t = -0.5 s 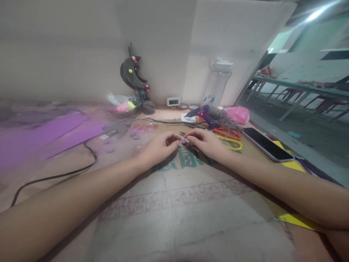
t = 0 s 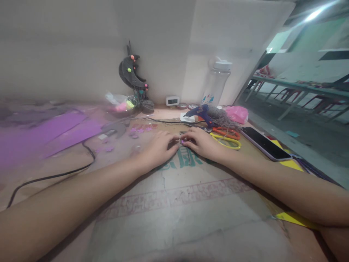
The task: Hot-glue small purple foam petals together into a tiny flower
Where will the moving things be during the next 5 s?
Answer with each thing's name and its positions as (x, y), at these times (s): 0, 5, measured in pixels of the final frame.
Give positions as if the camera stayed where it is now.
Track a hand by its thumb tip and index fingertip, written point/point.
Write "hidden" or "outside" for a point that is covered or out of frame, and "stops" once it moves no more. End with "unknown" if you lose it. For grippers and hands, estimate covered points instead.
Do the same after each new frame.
small purple foam flower: (182, 143) (164, 142)
left hand: (180, 145)/(179, 142) (128, 85)/(135, 89)
right hand: (183, 143)/(182, 140) (183, 153)/(182, 153)

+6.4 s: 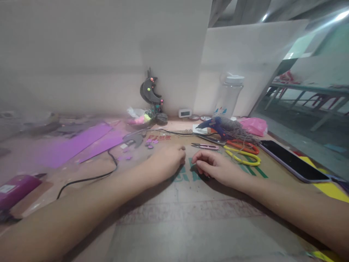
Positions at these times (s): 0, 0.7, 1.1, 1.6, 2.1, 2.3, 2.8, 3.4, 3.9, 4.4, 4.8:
left hand: (183, 160)/(183, 164) (187, 151)/(190, 153) (192, 154)/(191, 156) (191, 154)/(190, 149) (191, 155)/(191, 150) (192, 155)/(191, 151) (192, 156)/(191, 150) (192, 155)/(190, 151) (190, 156)/(193, 159) (192, 155)/(192, 149) (193, 156)/(191, 157)
right hand: (196, 164)/(194, 165) (201, 152)/(199, 154) (213, 142)/(216, 145) (204, 154)/(203, 157) (209, 156)/(206, 158) (212, 157)/(207, 160) (202, 155)/(203, 157) (202, 165)/(206, 164) (203, 159)/(194, 155) (216, 136)/(220, 133) (217, 137)/(217, 120)

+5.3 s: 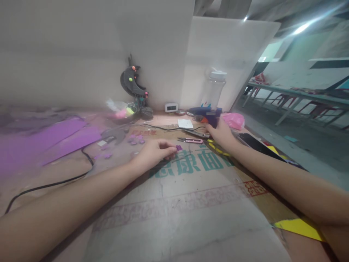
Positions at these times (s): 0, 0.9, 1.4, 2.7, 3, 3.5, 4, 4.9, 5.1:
blue hot glue gun: (207, 114) (196, 134) (206, 130) (201, 146) stops
right hand: (206, 124)/(206, 123) (184, 147)/(187, 144) (195, 138)/(193, 140) (196, 152)/(195, 147) (195, 152)/(194, 146) (195, 152)/(195, 148) (195, 151)/(196, 148) (195, 151)/(200, 150) (196, 151)/(201, 150)

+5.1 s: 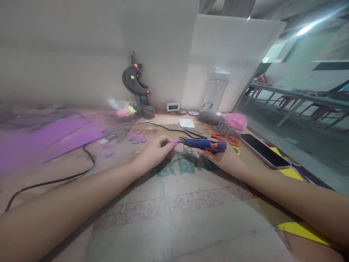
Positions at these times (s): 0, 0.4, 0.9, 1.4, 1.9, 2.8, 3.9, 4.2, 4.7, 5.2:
blue hot glue gun: (204, 145) (205, 145) (204, 145) (213, 132) (198, 117) stops
left hand: (175, 144)/(173, 149) (175, 145)/(173, 150) (176, 143)/(172, 149) (174, 142)/(171, 147) (174, 144)/(171, 149) (175, 144)/(172, 149) (177, 148)/(175, 153) stops
right hand: (198, 151)/(203, 150) (197, 151)/(199, 148) (196, 152)/(200, 149) (208, 136)/(207, 147) (195, 122)/(197, 121) (187, 152)/(186, 155) (183, 147)/(182, 152) (183, 146)/(184, 151) (183, 147)/(183, 153) (187, 147)/(186, 149)

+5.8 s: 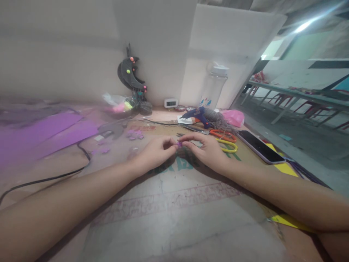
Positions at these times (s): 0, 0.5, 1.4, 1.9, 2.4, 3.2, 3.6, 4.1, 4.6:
right hand: (185, 143)/(180, 142) (184, 144)/(180, 142) (182, 144)/(180, 145) (183, 141)/(182, 146) (197, 129)/(194, 133) (194, 135)/(195, 132) (193, 136)/(190, 135) (185, 144)/(182, 144) (184, 145)/(182, 146)

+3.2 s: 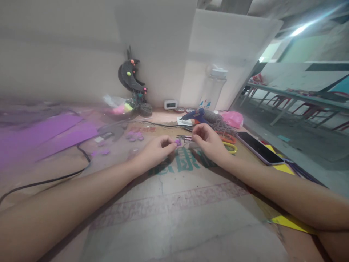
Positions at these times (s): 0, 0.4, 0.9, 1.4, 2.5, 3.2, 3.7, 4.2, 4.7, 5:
left hand: (178, 145)/(174, 150) (178, 145)/(174, 151) (178, 146)/(174, 153) (179, 149)/(177, 154) (180, 146)/(178, 153) (177, 143)/(177, 145) (178, 147)/(183, 141) (179, 144)/(180, 141) (179, 147)/(180, 152) (179, 146)/(179, 152)
right hand: (193, 136)/(194, 133) (193, 137)/(190, 137) (185, 145)/(182, 145) (183, 147)/(182, 147) (182, 145)/(183, 148) (183, 145)/(184, 149) (182, 146)/(183, 152) (184, 143)/(185, 149) (183, 145)/(184, 151) (187, 139)/(182, 139)

